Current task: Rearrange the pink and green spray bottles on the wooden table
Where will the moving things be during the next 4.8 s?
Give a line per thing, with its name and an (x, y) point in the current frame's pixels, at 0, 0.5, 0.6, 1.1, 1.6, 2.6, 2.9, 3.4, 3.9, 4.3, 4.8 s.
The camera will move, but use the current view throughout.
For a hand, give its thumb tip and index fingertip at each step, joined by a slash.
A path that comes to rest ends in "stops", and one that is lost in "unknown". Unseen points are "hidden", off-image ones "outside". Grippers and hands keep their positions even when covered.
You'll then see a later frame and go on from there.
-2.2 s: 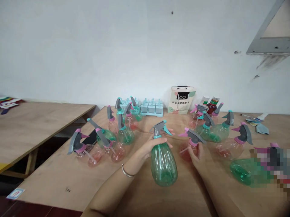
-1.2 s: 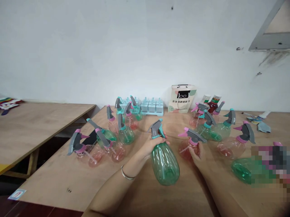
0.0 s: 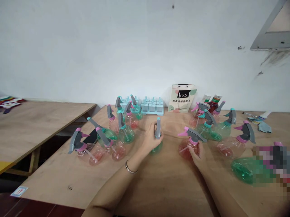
green spray bottle with teal trigger: (157, 140) (159, 132) (155, 124) (150, 111) stops
pink spray bottle: (188, 148) (189, 147) (189, 148) (187, 148) (182, 145) (166, 154) (163, 161) (168, 164) (168, 166) (167, 169) (159, 138)
green spray bottle with teal trigger: (205, 129) (205, 129) (205, 129) (205, 129) (205, 129) (192, 135) (189, 136) stops
left hand: (162, 133)/(160, 124) (161, 138)/(154, 125) (158, 130)/(149, 120) (155, 115)/(146, 108) (174, 136)/(166, 121) (171, 143)/(170, 129) (168, 140)/(169, 136) (172, 144)/(171, 140) (174, 146)/(176, 140) (179, 154)/(179, 146) (164, 136)/(160, 124)
right hand: (188, 145)/(190, 141) (188, 145)/(190, 140) (188, 145)/(190, 140) (187, 149)/(189, 140) (182, 148)/(186, 136) unknown

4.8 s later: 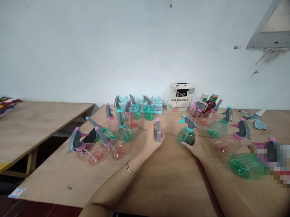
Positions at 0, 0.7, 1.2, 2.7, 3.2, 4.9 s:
pink spray bottle: (158, 136) (145, 121) stops
green spray bottle with teal trigger: (187, 135) (186, 135) (185, 136) (173, 161) (167, 166) (139, 137)
pink spray bottle: (196, 113) (196, 113) (196, 113) (196, 117) (195, 126) (192, 129)
left hand: (164, 134)/(159, 123) (152, 125)/(140, 117) (153, 121)/(139, 115) (175, 140)/(175, 137) (174, 145)/(178, 139) (144, 127)/(136, 120)
right hand: (182, 141)/(191, 129) (182, 141)/(191, 129) (181, 142)/(189, 131) (189, 121)/(203, 117) (187, 131)/(202, 125) (185, 134)/(197, 127)

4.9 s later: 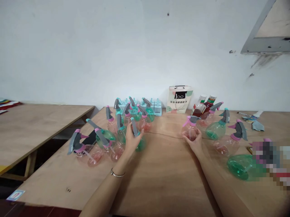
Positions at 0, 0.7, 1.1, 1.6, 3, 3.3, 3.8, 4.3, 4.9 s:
pink spray bottle: (190, 130) (185, 134) (174, 144) (168, 146) (162, 157) (162, 157) (168, 157) (170, 158) (165, 152)
green spray bottle with pink trigger: (246, 166) (246, 166) (246, 166) (246, 166) hidden (195, 145) (188, 141) stops
left hand: (143, 129)/(135, 122) (155, 138)/(147, 131) (176, 141)/(173, 133) (169, 147)/(160, 136) (170, 157)/(179, 143) (170, 153)/(177, 141) (170, 144)/(172, 138) (172, 143)/(170, 142) (169, 141)/(167, 139)
right hand: (184, 135)/(196, 129) (180, 140)/(188, 129) (177, 152)/(175, 137) (165, 158)/(168, 138) unknown

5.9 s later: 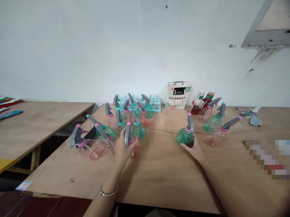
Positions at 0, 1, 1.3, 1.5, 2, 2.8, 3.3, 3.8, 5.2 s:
green spray bottle with pink trigger: (186, 136) (174, 149) (169, 149) (166, 148) (167, 154) (164, 149) (164, 149) (163, 146) (160, 108)
pink spray bottle: (217, 136) (217, 136) (217, 136) (219, 136) (194, 141) (191, 140) (191, 140) (190, 140) (188, 141)
left hand: (136, 136)/(128, 127) (178, 145)/(170, 127) (173, 142)/(167, 126) (173, 141)/(170, 128) (170, 137)/(171, 135) (166, 132)/(165, 130) (169, 133)/(166, 132) (169, 134)/(166, 129) (165, 107)/(155, 103)
right hand: (181, 143)/(188, 132) (172, 160)/(175, 141) unknown

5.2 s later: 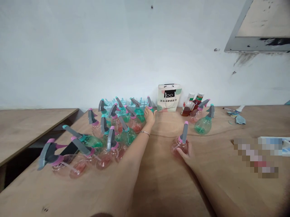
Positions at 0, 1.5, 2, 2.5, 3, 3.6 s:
green spray bottle with pink trigger: (151, 112) (143, 113) stops
pink spray bottle: (180, 146) (156, 150) (156, 160) (155, 161) (154, 159) (153, 145)
green spray bottle with teal trigger: (204, 124) (189, 133) (175, 141) stops
left hand: (156, 110)/(146, 106) (160, 139)/(155, 127) (161, 140)/(159, 138) (160, 143)/(158, 143) (161, 141)/(157, 139) (157, 138)/(155, 128)
right hand: (177, 148)/(181, 138) (184, 136)/(191, 130) (173, 147)/(177, 136) stops

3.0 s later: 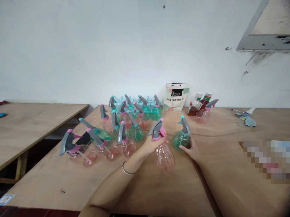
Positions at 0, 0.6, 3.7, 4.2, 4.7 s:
pink spray bottle: (164, 153) (161, 141) (157, 113) stops
green spray bottle with teal trigger: (182, 139) (182, 138) (163, 150) (169, 152) (167, 151)
pink spray bottle: (203, 115) (203, 115) hidden (188, 135) (188, 135)
left hand: (170, 137)/(165, 135) (165, 134)/(163, 125) (165, 127)/(171, 123) (167, 130)/(169, 128) (167, 130)/(168, 129)

